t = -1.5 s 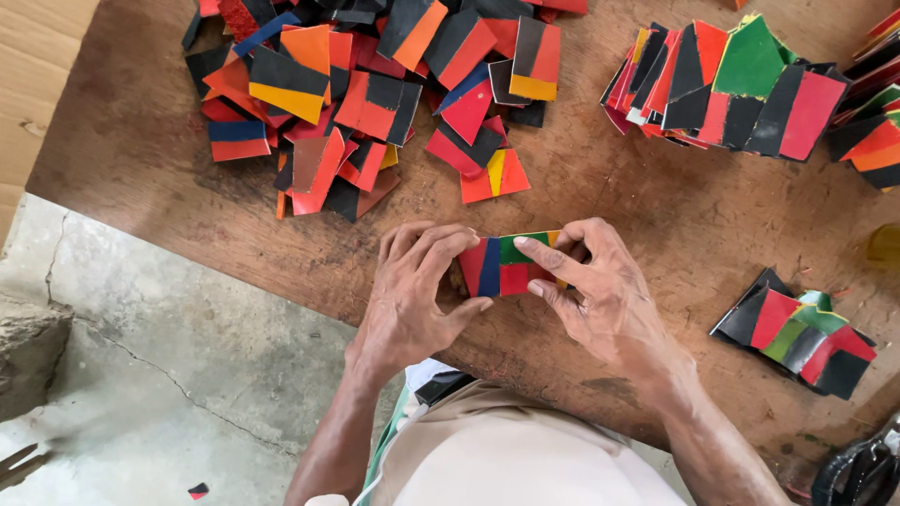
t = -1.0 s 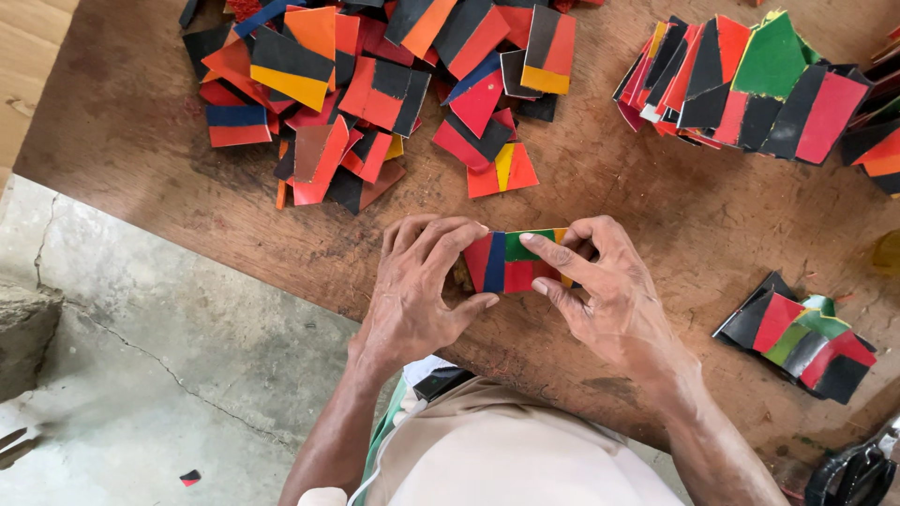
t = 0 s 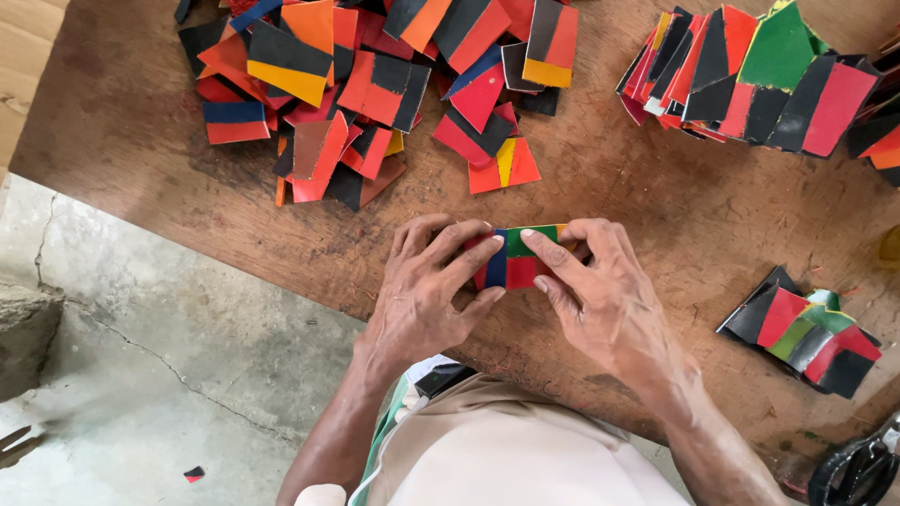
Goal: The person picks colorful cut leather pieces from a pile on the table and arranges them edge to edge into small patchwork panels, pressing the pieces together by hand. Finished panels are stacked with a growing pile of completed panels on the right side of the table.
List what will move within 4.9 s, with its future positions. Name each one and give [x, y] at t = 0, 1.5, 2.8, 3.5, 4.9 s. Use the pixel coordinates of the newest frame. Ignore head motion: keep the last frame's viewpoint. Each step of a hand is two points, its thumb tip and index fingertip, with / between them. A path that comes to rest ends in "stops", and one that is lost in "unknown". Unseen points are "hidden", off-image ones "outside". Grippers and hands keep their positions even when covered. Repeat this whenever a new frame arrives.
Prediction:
long multicolor patchwork panel: [530, 257] [540, 263] [540, 263] [541, 262] [817, 78]
left hand: [495, 298]/[493, 243] [442, 283]/[427, 244] [454, 292]/[435, 237] [493, 278]/[486, 227] [873, 12]/outside
right hand: [541, 282]/[528, 235] [625, 284]/[634, 241] [626, 275]/[633, 235] [601, 277]/[619, 215] outside

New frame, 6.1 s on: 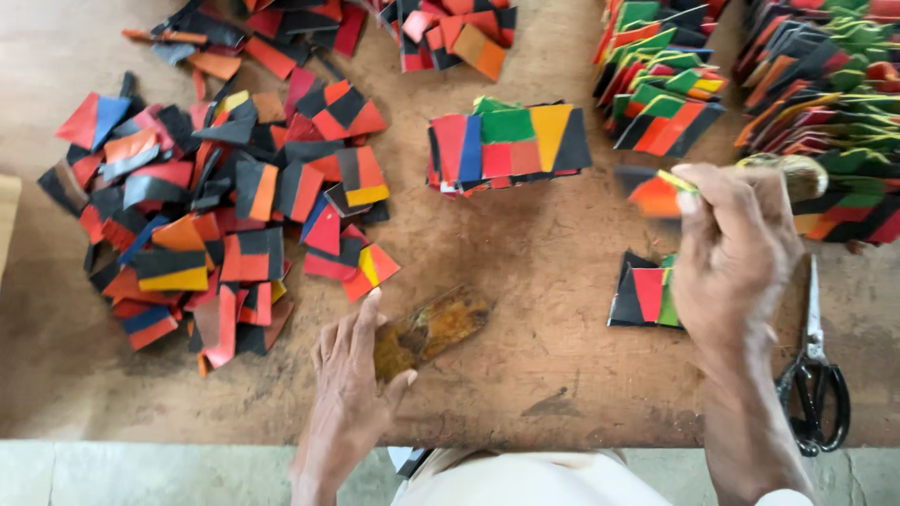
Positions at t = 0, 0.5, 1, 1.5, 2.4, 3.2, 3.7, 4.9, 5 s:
small green, orange and black patchwork piece: [658, 193] [431, 331] [421, 328] [435, 322] [413, 333] [391, 341] stops
worn brown rectangular template: [430, 333] [393, 350] stops
left hand: [409, 378]/[372, 288] [398, 395]/[340, 317] [437, 366]/[411, 312] [450, 362]/[431, 318] [404, 388]/[363, 313] [331, 379]/[302, 329] [319, 295]/[256, 252] [297, 242]/[282, 198] [321, 238]/[291, 181]
right hand: [685, 192]/[688, 176] [453, 284]/[436, 258] [495, 294]/[482, 273] [503, 289]/[487, 269] [445, 330]/[419, 305] [402, 366]/[375, 322] stops

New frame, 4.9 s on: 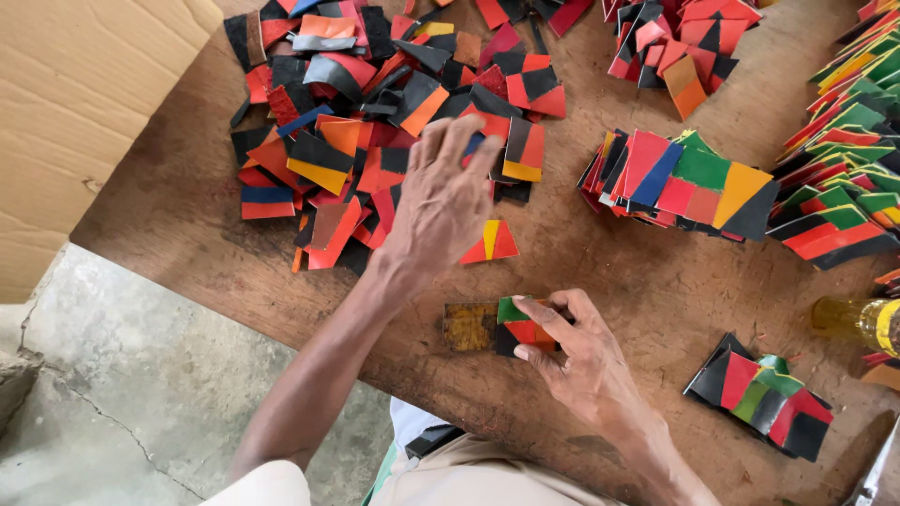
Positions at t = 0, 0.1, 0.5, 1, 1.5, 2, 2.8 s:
small green, orange and black patchwork piece: [532, 327] [531, 326] [538, 320] [534, 314] [531, 309] [523, 305] [531, 309]
black, brown and red leather piece with yellow end: [523, 149] [523, 149] [501, 178] [454, 145] stops
left hand: [477, 189]/[495, 142] [511, 195]/[527, 131] [487, 208]/[489, 192] [499, 137]/[502, 57] [450, 195]/[462, 147] [481, 177]/[453, 163] [470, 93]/[465, 92]
right hand: [522, 353]/[517, 300] [522, 352]/[516, 299] [529, 347]/[526, 292] [523, 341]/[520, 288] [522, 334]/[520, 282] [515, 332]/[513, 279] [520, 338]/[519, 285]

